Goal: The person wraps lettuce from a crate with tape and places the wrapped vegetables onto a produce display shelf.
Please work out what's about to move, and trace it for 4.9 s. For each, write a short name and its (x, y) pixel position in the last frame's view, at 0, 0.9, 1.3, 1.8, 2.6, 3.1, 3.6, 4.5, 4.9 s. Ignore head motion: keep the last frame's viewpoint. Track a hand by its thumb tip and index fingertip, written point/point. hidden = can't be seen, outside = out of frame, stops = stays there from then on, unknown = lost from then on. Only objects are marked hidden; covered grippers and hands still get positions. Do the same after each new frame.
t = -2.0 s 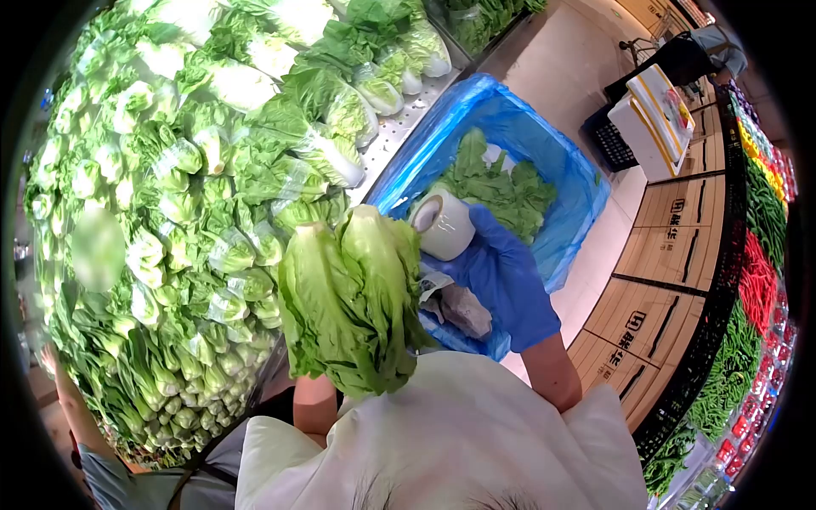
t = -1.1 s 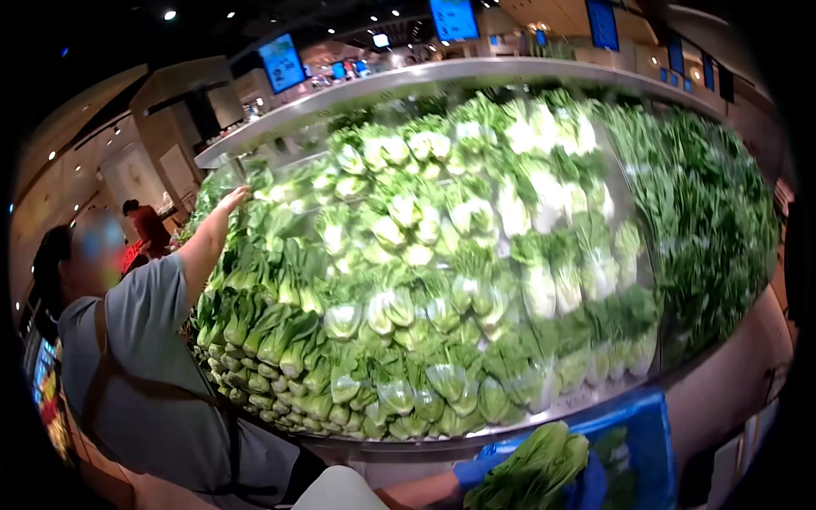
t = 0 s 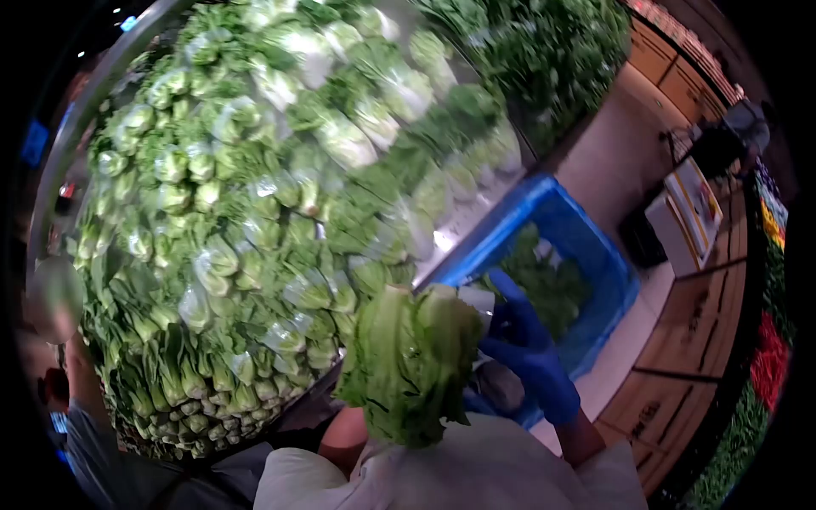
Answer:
bundle of two lettuce heads: (408, 360) (411, 396) (420, 392) (414, 392) (427, 396) (487, 374) (481, 334) (469, 339) (474, 347)
roll of clear tape: (476, 307) (479, 327) (487, 323) (488, 331) (496, 332) (504, 307) (538, 354) (492, 334) (531, 354)
left hand: (415, 336)/(431, 318) (424, 332)/(446, 328) (421, 338)/(446, 335) (420, 343)/(446, 342) (427, 341)/(447, 333) (465, 386)/(481, 329) (484, 344)/(489, 293) (476, 319)/(473, 298) (461, 324)/(484, 324)
right hand: (483, 346)/(492, 289) (510, 317)/(514, 290) (519, 315)/(521, 307) (524, 322)/(522, 311) (543, 285)/(533, 287) (532, 315)/(517, 310) (550, 348)/(544, 328) (483, 329)/(500, 332) (525, 362)/(530, 363)

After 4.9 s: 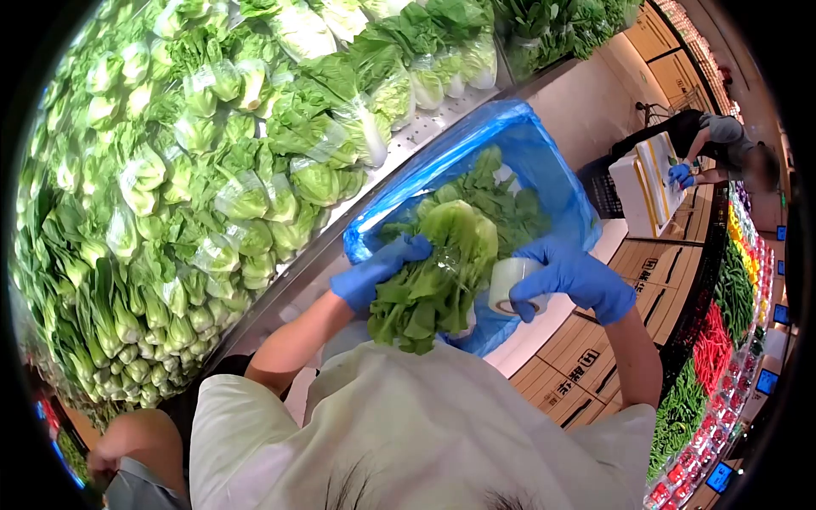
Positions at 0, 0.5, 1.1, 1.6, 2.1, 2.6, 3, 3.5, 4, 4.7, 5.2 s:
bundle of two lettuce heads: (440, 270) (461, 323) (458, 335) (440, 329) (436, 310) (448, 334) (440, 339) (421, 373) (422, 365) (421, 368) (404, 335)
roll of clear tape: (516, 287) (484, 272) (457, 260) (457, 270) (497, 326) (475, 292) (460, 269) (450, 319) (456, 329) (447, 307) (462, 291)
left hand: (428, 241)/(451, 244) (462, 300)/(480, 288) (477, 316)/(484, 309) (444, 306)/(448, 295) (453, 293)/(456, 270) (461, 323)/(465, 292) (466, 344)/(471, 295) (462, 376)/(444, 342) (445, 301)/(403, 218) (449, 361)/(449, 343) (435, 309)/(447, 291)
right hand: (512, 296)/(513, 297) (498, 332)/(487, 318) (473, 262)/(447, 261) (471, 283)/(443, 278) (508, 342)/(487, 335) (487, 320)/(467, 297) (476, 274)/(457, 275) (463, 334)/(429, 324) (474, 351)/(435, 328) (457, 340)/(432, 303) (479, 340)/(440, 285)

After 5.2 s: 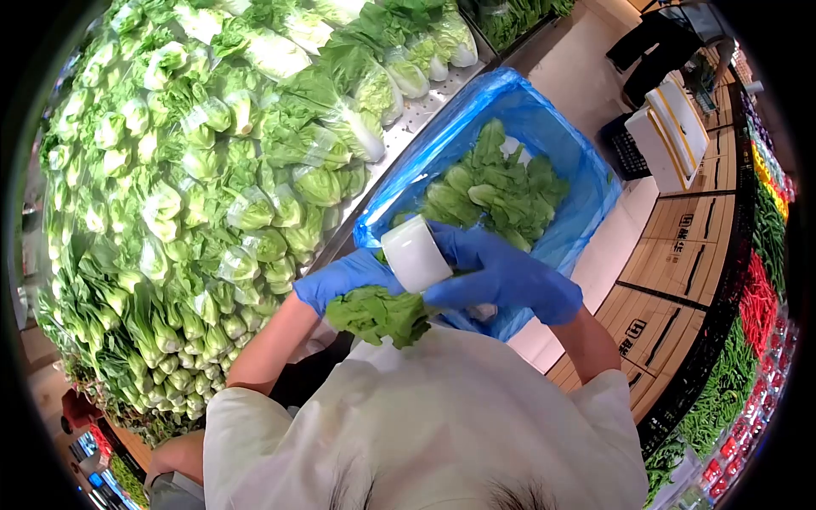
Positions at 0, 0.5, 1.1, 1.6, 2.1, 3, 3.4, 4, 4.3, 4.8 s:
bundle of two lettuce heads: (386, 310) (404, 279) (427, 303) (436, 275) (410, 249) (420, 280) (402, 277) (356, 313) (363, 275) (333, 271)
roll of clear tape: (416, 254) (469, 332) (462, 247) (434, 191) (474, 255) (478, 263) (477, 243) (445, 245) (509, 183) (399, 198)
left hand: (411, 281)/(427, 263) (378, 263)/(400, 241) (419, 311)/(440, 271) (420, 275)/(433, 264) (392, 240)/(406, 226) (411, 245)/(430, 229) (331, 221)/(388, 205) (327, 249)/(388, 234) (274, 213)/(330, 192) (261, 227)/(314, 202)
right hand: (433, 301)/(400, 253) (467, 372)/(451, 323) (477, 261)/(453, 252) (442, 212)/(422, 193) (471, 277)/(464, 243) (462, 277)/(471, 244) (464, 246)/(469, 209) (439, 257)/(452, 233) (525, 178)/(503, 156) (416, 161)/(372, 174)

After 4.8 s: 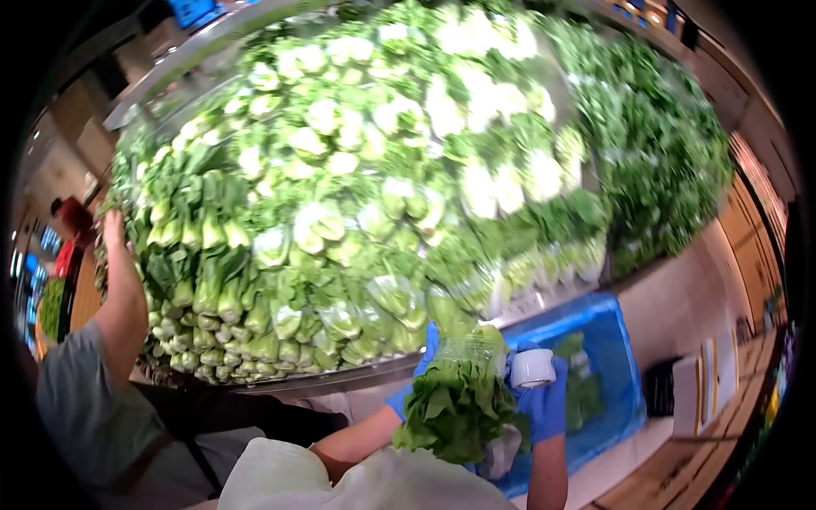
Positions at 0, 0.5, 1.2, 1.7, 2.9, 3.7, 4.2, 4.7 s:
bundle of two lettuce heads: (462, 389) (380, 315) (237, 158) (227, 80) (204, 106) hidden hidden hidden
roll of clear tape: (532, 368) (517, 370) (431, 304) (380, 250) (388, 252) (475, 350) (532, 413) hidden
left hand: (430, 325)/(480, 337) (313, 308)/(330, 286) (231, 178)/(216, 190) (237, 70)/(204, 96) (210, 85)/(203, 88) (528, 287)/(537, 287) (560, 332)/(543, 326) (571, 352)/(569, 358)
right hand: (557, 353)/(522, 343) (536, 356)/(516, 357) (443, 290)/(430, 294) (391, 229)/(374, 236) (396, 236)/(385, 244) (483, 346)/(489, 338) (524, 407)/(533, 402) (497, 421)/(501, 419)

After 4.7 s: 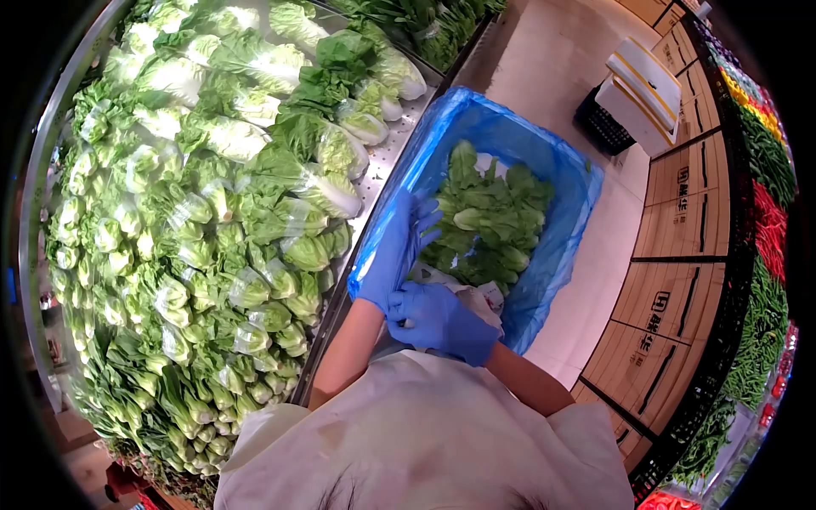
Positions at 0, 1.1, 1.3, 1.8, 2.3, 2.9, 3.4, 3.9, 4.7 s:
roll of clear tape: hidden (510, 301) (510, 295) (532, 290) (514, 233) (474, 243) (456, 239) (391, 225) (320, 260)
single lettuce head: (488, 223) (485, 222) (488, 219) (489, 207) (473, 236) (405, 265) (344, 276) (377, 327) (333, 337)
left hand: (412, 194)/(429, 194) (465, 209)/(469, 218) (472, 211)/(466, 216) (496, 224)/(467, 205) (458, 207)/(469, 204) (388, 264)/(382, 231) (315, 267)/(342, 241) (362, 378)/(387, 282) (335, 377)/(322, 270)
right hand: (399, 324)/(403, 319) (509, 303)/(516, 293) (527, 288)/(513, 289) (527, 286)/(535, 278) (534, 214)/(503, 220) (501, 216)/(458, 219) (510, 211)/(433, 208) (391, 263)/(388, 227) (338, 252)/(335, 241)

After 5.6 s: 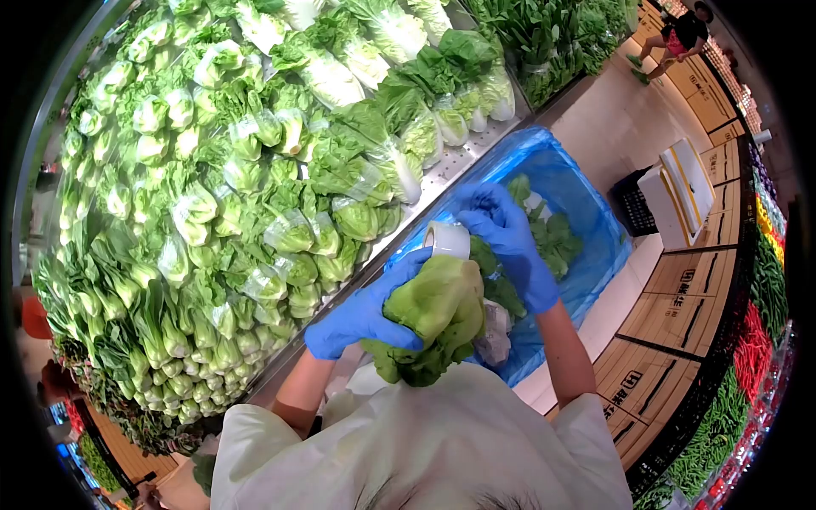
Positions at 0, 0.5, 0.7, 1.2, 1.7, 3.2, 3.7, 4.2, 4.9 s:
roll of clear tape: (447, 241) (470, 223) (491, 255) (439, 273) (419, 283) (433, 268) (431, 272) stops
single lettuce head: (431, 316) (436, 295) (407, 287) (397, 273) (407, 275) (400, 260) (393, 268) (395, 270) (395, 276)
left hand: (424, 347)/(437, 256) (432, 313)/(436, 244) (411, 278)/(413, 233) (395, 260)/(385, 232) (410, 265)/(391, 236) (408, 259)/(374, 226) (395, 259)/(371, 227) (406, 263)/(381, 230) (406, 276)/(387, 236)
right hand: (465, 211)/(462, 199) (482, 227)/(471, 222) (505, 245)/(500, 242) (437, 268)/(448, 261) (415, 282)/(428, 270) (430, 262)/(439, 257) (435, 261)/(439, 262) (423, 268)/(433, 267) (426, 269)/(433, 268)

